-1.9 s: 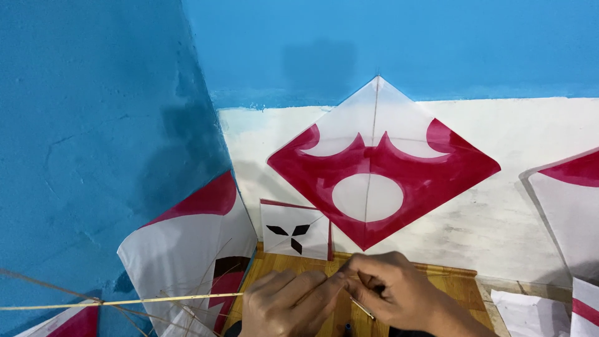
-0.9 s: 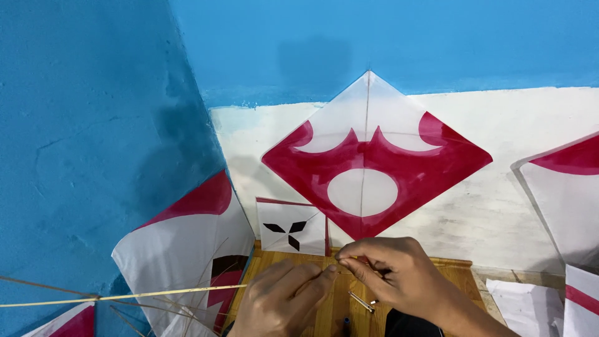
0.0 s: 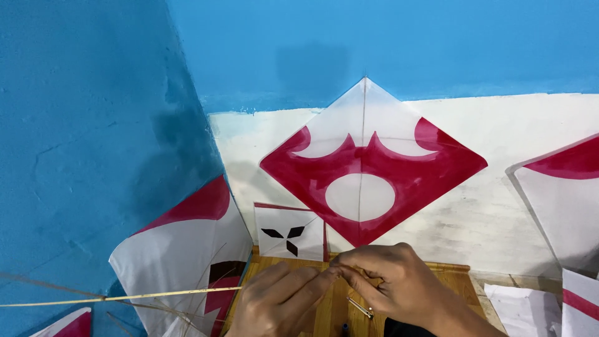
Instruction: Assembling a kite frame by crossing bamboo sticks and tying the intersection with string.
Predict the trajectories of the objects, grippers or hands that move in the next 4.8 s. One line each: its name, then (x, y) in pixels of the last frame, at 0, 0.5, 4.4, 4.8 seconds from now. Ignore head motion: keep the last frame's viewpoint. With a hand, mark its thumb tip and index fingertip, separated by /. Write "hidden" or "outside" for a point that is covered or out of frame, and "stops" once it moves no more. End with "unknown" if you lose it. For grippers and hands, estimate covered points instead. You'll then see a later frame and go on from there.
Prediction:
crossed bamboo kite frame: (145, 296) (146, 289) (159, 196) (140, 198)
left hand: (329, 282)/(332, 273) (318, 217)/(326, 206) (304, 302)/(303, 314) (311, 311)/(314, 327)
right hand: (340, 271)/(336, 270) (333, 258)/(319, 254) (329, 320)/(324, 334) (331, 331)/outside

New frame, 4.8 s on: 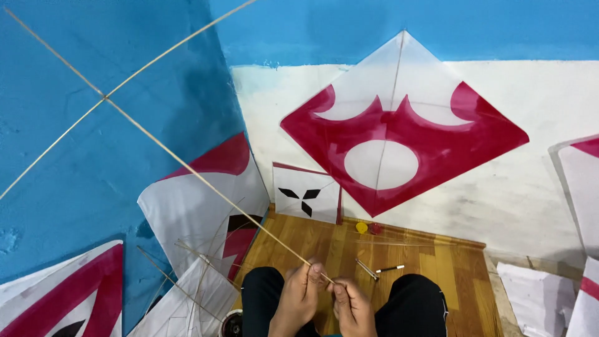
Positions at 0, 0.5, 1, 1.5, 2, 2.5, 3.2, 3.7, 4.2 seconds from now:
crossed bamboo kite frame: (159, 144) (123, 190) (134, 192) (136, 195) (138, 194) (132, 201) (130, 206) (126, 219) (130, 211)

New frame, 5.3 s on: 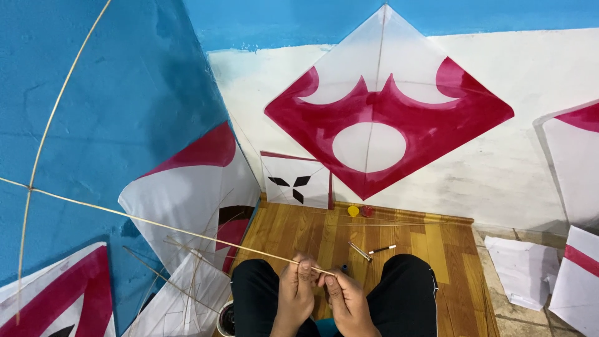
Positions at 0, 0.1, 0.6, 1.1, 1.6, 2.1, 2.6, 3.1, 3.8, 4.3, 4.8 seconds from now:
crossed bamboo kite frame: (117, 213) (123, 212) (118, 221) (128, 217) (127, 218) (132, 218) (147, 204) (135, 214) (132, 213) (133, 213) (139, 213)

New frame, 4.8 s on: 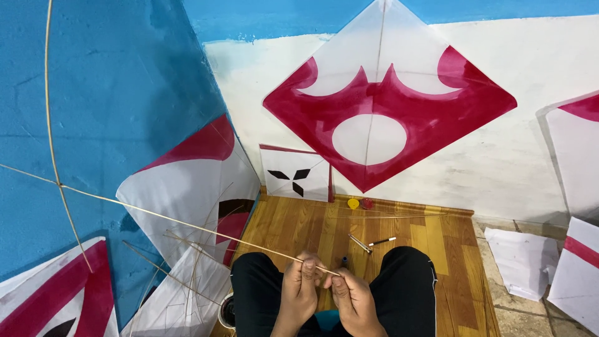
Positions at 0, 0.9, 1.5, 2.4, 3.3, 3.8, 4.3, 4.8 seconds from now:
crossed bamboo kite frame: (136, 208) (166, 217) (191, 248) (165, 257) (163, 267) (161, 269) (164, 268) (176, 277)
left hand: (311, 260)/(324, 273) (325, 262)/(334, 277) (330, 264)/(336, 262) (314, 261)/(328, 256) (313, 261)/(330, 255) (311, 262)/(328, 257) (314, 266)/(327, 257) (323, 271)/(342, 257)
right hand: (334, 279)/(325, 290) (351, 273)/(342, 288) (355, 270)/(345, 271) (354, 270)/(343, 269) (353, 269)/(342, 271) (350, 272)/(339, 276) (349, 273)/(340, 274) (349, 277)/(342, 269)

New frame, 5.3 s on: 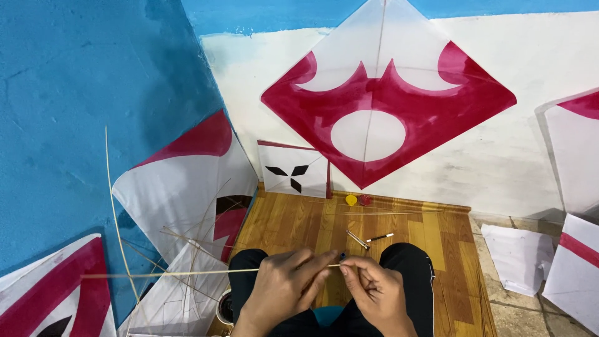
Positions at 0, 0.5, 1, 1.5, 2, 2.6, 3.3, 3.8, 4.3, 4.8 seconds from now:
crossed bamboo kite frame: (173, 273) (172, 270) (182, 265) (181, 269) (180, 274) (189, 277) (180, 270) (183, 261) (187, 261) (175, 266)
left hand: (326, 271)/(335, 253) (327, 267)/(331, 261) stops

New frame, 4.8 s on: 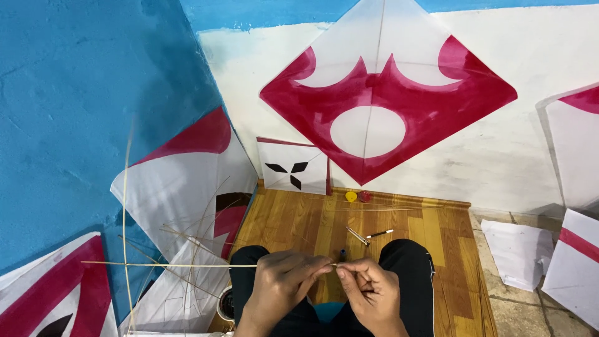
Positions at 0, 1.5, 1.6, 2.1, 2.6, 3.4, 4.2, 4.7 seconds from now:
crossed bamboo kite frame: (171, 266) (171, 275) (179, 277) (187, 272) (188, 270) (186, 281) (215, 211) (183, 209)
left hand: (327, 268)/(328, 260) (329, 270)/(326, 261) (329, 271)/(325, 263) (320, 265)/(323, 268) (321, 268)/(319, 267) (304, 248)/(299, 240) (225, 265)/(237, 267) (144, 215)/(116, 192)
right hand: (339, 272)/(339, 270) (337, 269)/(337, 273) (337, 269)/(336, 274) (334, 274)/(333, 274) (333, 276)/(332, 273) (356, 229)/(351, 226) (404, 202)/(405, 201) (377, 209)/(377, 208)

